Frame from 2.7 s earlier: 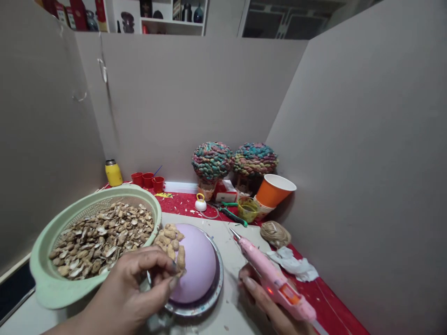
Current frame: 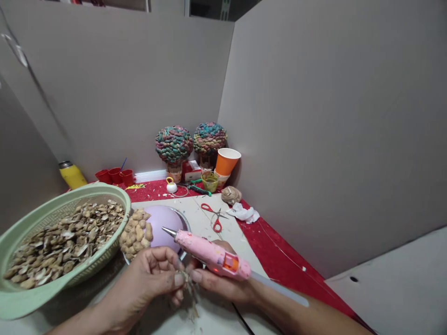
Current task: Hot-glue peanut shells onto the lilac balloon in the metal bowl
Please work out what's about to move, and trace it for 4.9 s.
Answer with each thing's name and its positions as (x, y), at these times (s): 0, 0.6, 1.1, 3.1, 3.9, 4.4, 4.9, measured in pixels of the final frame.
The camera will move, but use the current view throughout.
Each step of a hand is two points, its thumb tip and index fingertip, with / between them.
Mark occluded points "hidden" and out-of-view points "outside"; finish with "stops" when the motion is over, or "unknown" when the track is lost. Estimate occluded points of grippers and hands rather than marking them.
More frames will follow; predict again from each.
pink hot glue gun: (212, 257) (213, 267) (216, 295) hidden (224, 266) (224, 272) (240, 237)
peanut shell: (187, 276) (189, 284) (187, 283) (191, 282) (193, 292) (193, 300) (159, 264)
left hand: (189, 278)/(179, 278) (195, 289)/(182, 287) (191, 284)/(178, 284) (193, 276)/(185, 280) (194, 294)/(187, 292) (194, 307)/(184, 295) (156, 262)/(155, 253)
right hand: (190, 274)/(199, 278) (189, 286)/(194, 292) (204, 295)/(212, 289) unknown

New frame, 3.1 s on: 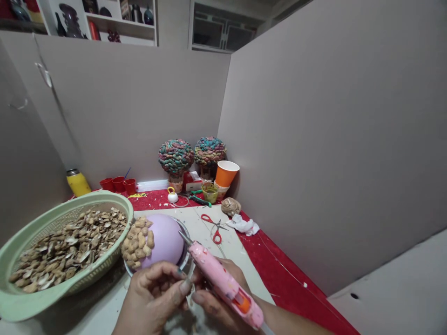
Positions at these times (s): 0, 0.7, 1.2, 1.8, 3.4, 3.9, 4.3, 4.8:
pink hot glue gun: hidden (222, 273) (222, 278) (238, 245) (185, 259) (188, 262) stops
peanut shell: (191, 288) (193, 297) (192, 305) (161, 266) (151, 237) stops
left hand: (192, 280)/(185, 286) (193, 297)/(186, 297) (193, 309)/(183, 300) (159, 264)/(158, 257) (152, 239)/(142, 229) stops

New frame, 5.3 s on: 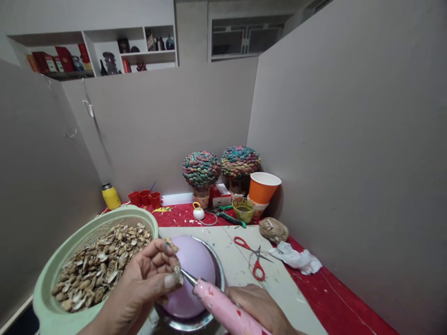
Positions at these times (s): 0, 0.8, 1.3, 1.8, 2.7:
left hand: (178, 275)/(174, 255) (174, 271)/(169, 252) (173, 266)/(166, 245) (177, 272)/(167, 253) (177, 269)/(163, 253)

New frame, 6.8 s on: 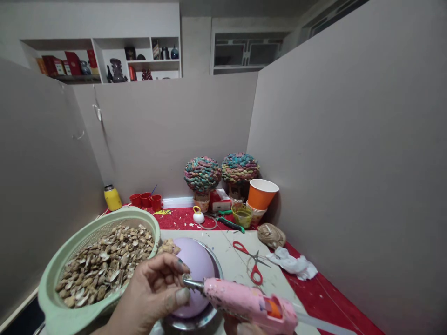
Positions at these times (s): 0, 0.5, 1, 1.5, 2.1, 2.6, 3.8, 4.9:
pink hot glue gun: hidden hidden (264, 282) (255, 306) stops
peanut shell: (186, 281) (181, 275) (146, 265) (168, 273) (175, 264) (177, 263) hidden hidden
left hand: (189, 295)/(183, 275) (184, 280)/(177, 269) (148, 270)/(142, 263) (171, 278)/(171, 278) (177, 270)/(173, 273) (177, 271)/(172, 269) (180, 295)/(161, 250) (167, 278)/(163, 246)

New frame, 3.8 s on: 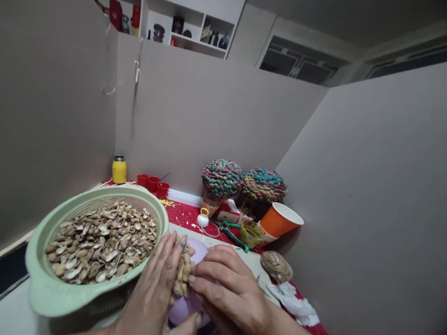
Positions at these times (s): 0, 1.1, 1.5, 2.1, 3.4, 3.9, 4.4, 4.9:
left hand: (183, 300)/(181, 248) (172, 277)/(179, 242) (175, 277)/(182, 241) (172, 275)/(179, 242) (174, 276)/(179, 241) (175, 276)/(182, 242) (177, 282)/(184, 243) (175, 278)/(181, 243)
right hand: (202, 295)/(189, 288) (207, 257)/(197, 238) (200, 261)/(190, 241) (201, 262)/(191, 241) (201, 276)/(192, 242) (202, 277)/(192, 243) (200, 274)/(192, 242) (203, 272)/(194, 238)

